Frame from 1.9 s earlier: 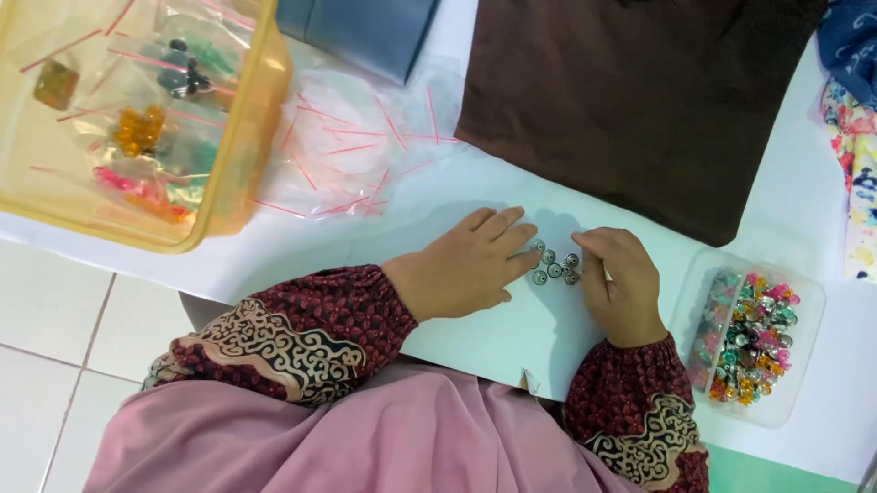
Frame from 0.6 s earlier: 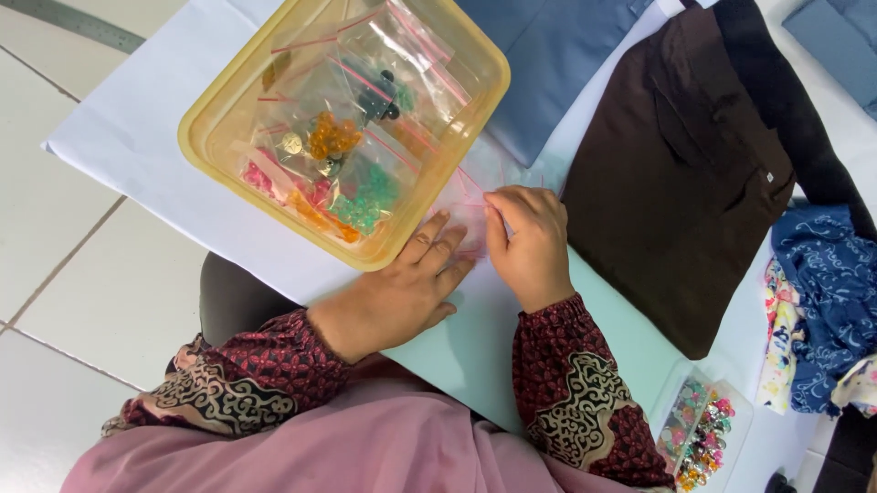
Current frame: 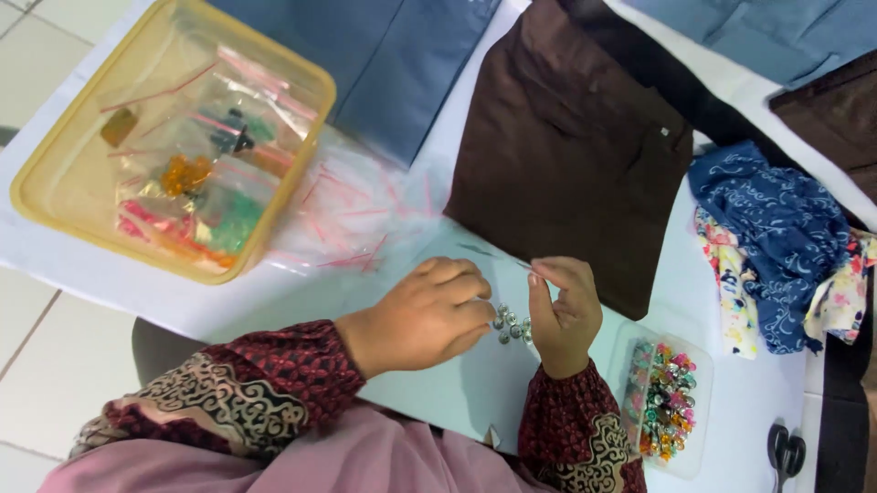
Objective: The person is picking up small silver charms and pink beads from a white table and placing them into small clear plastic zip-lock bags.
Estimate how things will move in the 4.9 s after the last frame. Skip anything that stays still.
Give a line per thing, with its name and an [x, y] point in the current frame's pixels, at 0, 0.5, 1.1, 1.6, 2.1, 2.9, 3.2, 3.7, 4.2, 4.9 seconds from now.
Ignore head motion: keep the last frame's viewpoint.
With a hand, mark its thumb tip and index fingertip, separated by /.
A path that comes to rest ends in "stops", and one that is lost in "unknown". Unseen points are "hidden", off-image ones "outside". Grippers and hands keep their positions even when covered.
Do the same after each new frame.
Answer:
small clear zip-lock bag: [499, 256] [524, 246] [539, 248] [544, 248] [545, 252] [543, 254] [524, 259] [523, 263] [530, 277] [525, 289]
left hand: [496, 326]/[487, 317] [531, 291]/[528, 282] [528, 292]/[526, 282] [518, 285]/[521, 281] [515, 280]/[516, 281] [507, 253]/[515, 239] [506, 255]/[516, 217] [502, 250]/[500, 248] [520, 301]/[552, 264] [522, 300]/[548, 271]
right hand: [534, 275]/[532, 268] [534, 283]/[534, 276] [530, 282]/[530, 277] [524, 279]/[525, 276] [527, 278]/[527, 275] [551, 286]/[547, 280] [542, 292]/[537, 288] [544, 285]/[548, 281] [536, 284]/[537, 280] [534, 283]/[531, 288]

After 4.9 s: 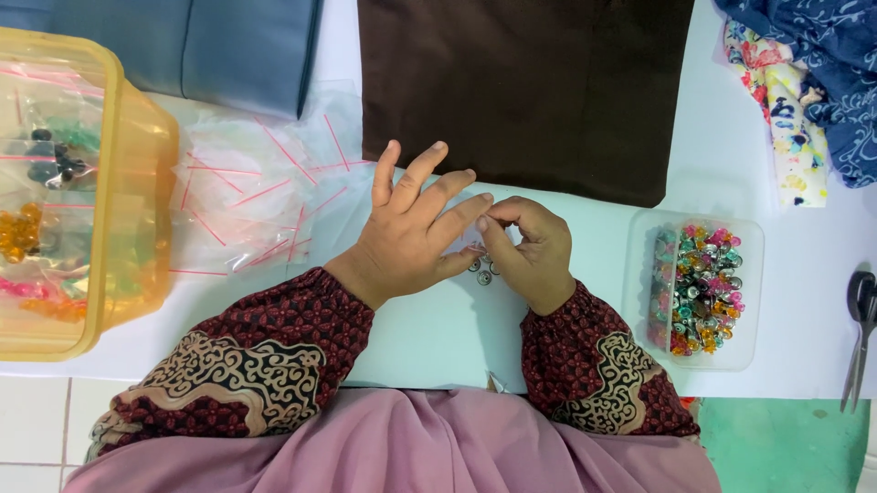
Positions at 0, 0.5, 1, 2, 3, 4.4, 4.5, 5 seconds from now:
small clear zip-lock bag: [474, 227] [470, 228] [461, 220] [424, 193] [462, 235] [456, 234] [463, 226] [540, 227]
left hand: [479, 238]/[491, 201] [474, 236]/[484, 196] [468, 235]/[476, 182] [449, 218]/[434, 147] [477, 262]/[484, 200] [475, 259]/[476, 195] [483, 252]/[485, 181] [545, 286]/[585, 174]
right hand: [485, 216]/[481, 224] [488, 217]/[491, 215] [541, 270]/[540, 264] [529, 246]/[523, 248] [539, 235]/[534, 240] [518, 244]/[518, 249] [518, 275]/[518, 269] [524, 269]/[526, 274]

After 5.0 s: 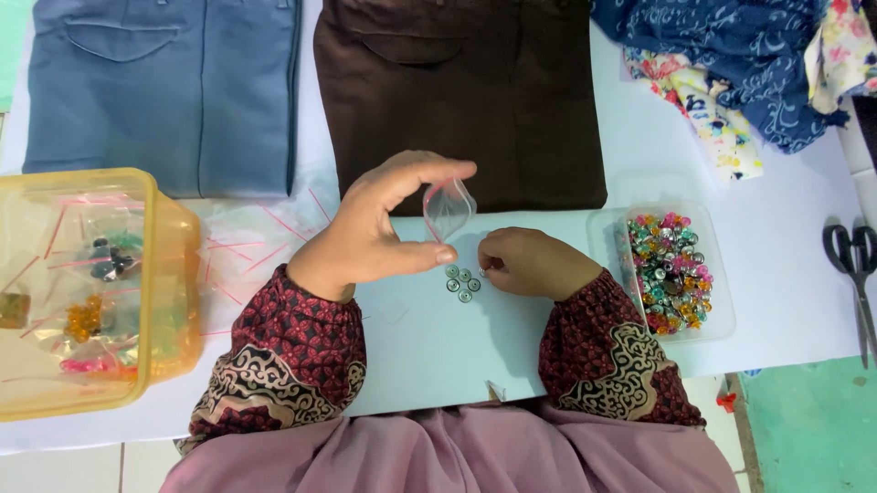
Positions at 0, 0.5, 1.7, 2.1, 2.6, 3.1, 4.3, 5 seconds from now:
small clear zip-lock bag: [447, 210] [440, 229] [380, 209] [392, 215] [429, 239] [384, 198] [392, 183] [393, 205]
round silver charm: [484, 271] [476, 238] hidden hidden hidden hidden hidden hidden
round silver charm: [465, 275] hidden hidden hidden [460, 252] hidden hidden hidden
round silver charm: [474, 285] [474, 285] [474, 285] [474, 285] [474, 285] [474, 285] [474, 285] [466, 245]
left hand: [462, 253]/[468, 166] [453, 274]/[463, 202] [402, 258]/[399, 169] [409, 256]/[412, 175] [440, 277]/[449, 219] [399, 232]/[401, 164] [413, 214]/[402, 146] [412, 246]/[410, 168]
right hand: [490, 271]/[493, 275] [479, 238]/[484, 232] [461, 261]/[437, 266] [449, 267]/[455, 274] [459, 229]/[448, 222] [457, 265]/[467, 264] [470, 251]/[470, 238] [463, 240]/[466, 249]

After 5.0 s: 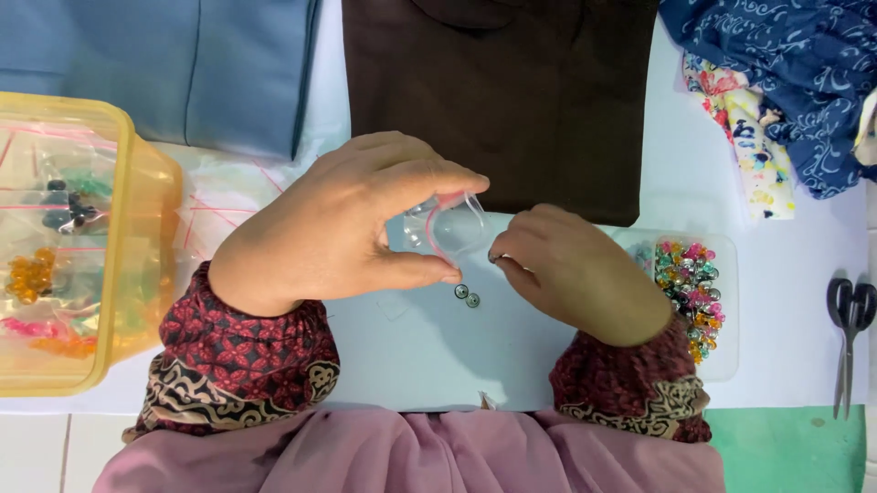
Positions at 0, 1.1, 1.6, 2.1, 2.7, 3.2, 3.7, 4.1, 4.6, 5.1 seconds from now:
small clear zip-lock bag: [447, 226] [385, 319] [407, 317] [434, 279] [372, 239] [388, 259] [446, 271] [456, 206] [452, 208] [471, 185]
round silver charm: [462, 290] hidden hidden [561, 308] hidden hidden hidden hidden hidden hidden
round silver charm: [473, 300] [473, 300] [473, 300] [473, 300] [473, 300] [471, 278] [470, 256] hidden hidden hidden
left hand: [459, 275]/[479, 188] [381, 398]/[447, 308] [403, 382]/[453, 292] [449, 327]/[484, 259] [399, 293]/[413, 204] [414, 305]/[427, 223] [459, 319]/[483, 257] [488, 244]/[463, 190] [494, 235]/[451, 196] [452, 235]/[439, 155]
right hand: [500, 258]/[501, 269] [500, 269]/[496, 249] [449, 294]/[427, 281] [557, 321]/[570, 309] [479, 306]/[494, 295] [485, 292]/[497, 307] [493, 286]/[492, 272] [441, 297]/[484, 236] [490, 257]/[537, 212] [471, 217]/[478, 221]

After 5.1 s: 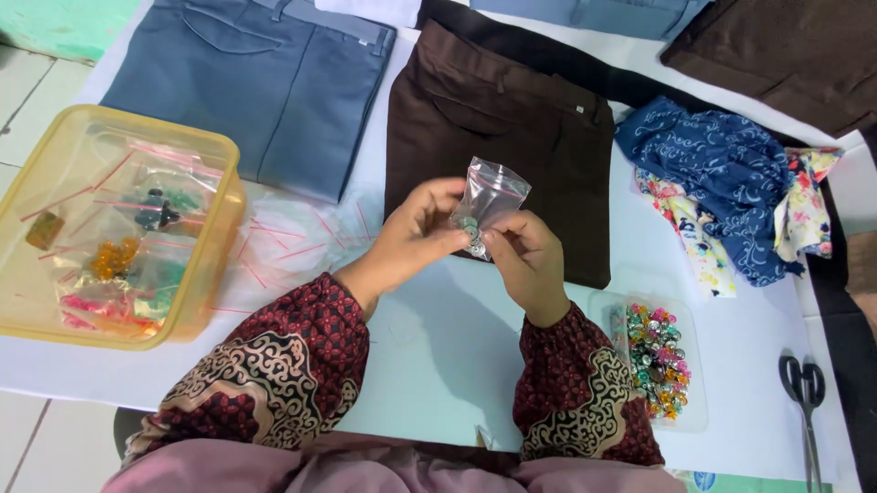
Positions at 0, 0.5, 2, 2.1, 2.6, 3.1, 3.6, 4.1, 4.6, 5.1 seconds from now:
small clear zip-lock bag: [488, 205] [465, 232] [460, 230] [458, 228] [461, 241] [465, 252] [466, 263] [464, 262] [471, 264] [468, 270]
left hand: [472, 239]/[465, 184] [453, 264]/[448, 251] [454, 266]/[461, 250] [449, 265]/[455, 251] [457, 262]/[462, 255] [455, 259]/[464, 254] [449, 261]/[457, 251] [451, 268]/[454, 258] [451, 261]/[458, 256] [456, 268]/[462, 247]
right hand: [486, 230]/[490, 235] [455, 271]/[468, 249] [480, 260]/[483, 240] [474, 264]/[482, 239] [474, 263]/[477, 245] [469, 267]/[473, 252] [476, 261]/[479, 256] [466, 270]/[471, 257] [474, 269]/[474, 258] [477, 267]/[472, 258]

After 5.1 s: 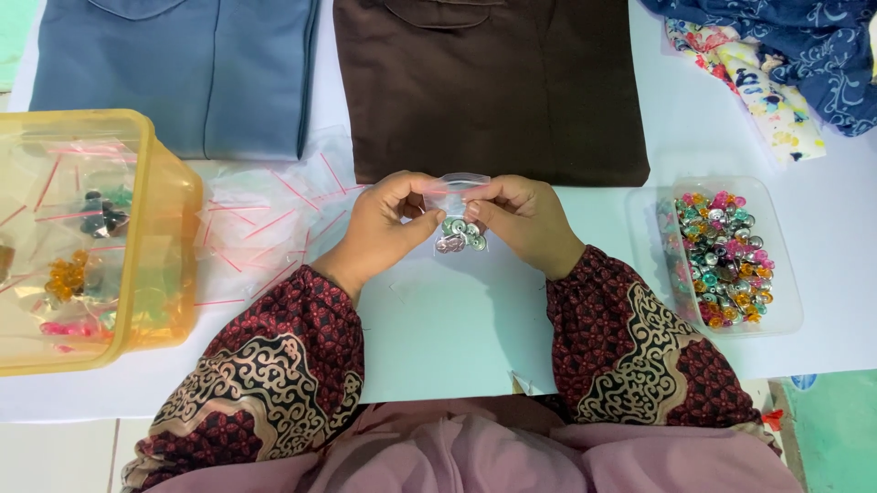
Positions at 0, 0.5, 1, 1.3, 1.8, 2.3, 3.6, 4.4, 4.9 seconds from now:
small clear zip-lock bag: [459, 212] [453, 223] [452, 214] [449, 216] [448, 218] [447, 216] [451, 189] stops
left hand: [444, 213]/[444, 187] [444, 215]/[445, 202] [435, 206]/[441, 194] [435, 210]/[443, 189] [430, 198]/[440, 194] [429, 196]/[439, 192] [445, 225]/[443, 199] [451, 224]/[447, 188] [444, 222]/[441, 187]
right hand: [470, 207]/[462, 197] [465, 212]/[465, 202] [483, 190]/[478, 188] [478, 195]/[474, 192] [478, 196]/[474, 195] [476, 196]/[472, 194] [458, 219]/[457, 199] [454, 220]/[450, 191] [448, 230]/[444, 187]

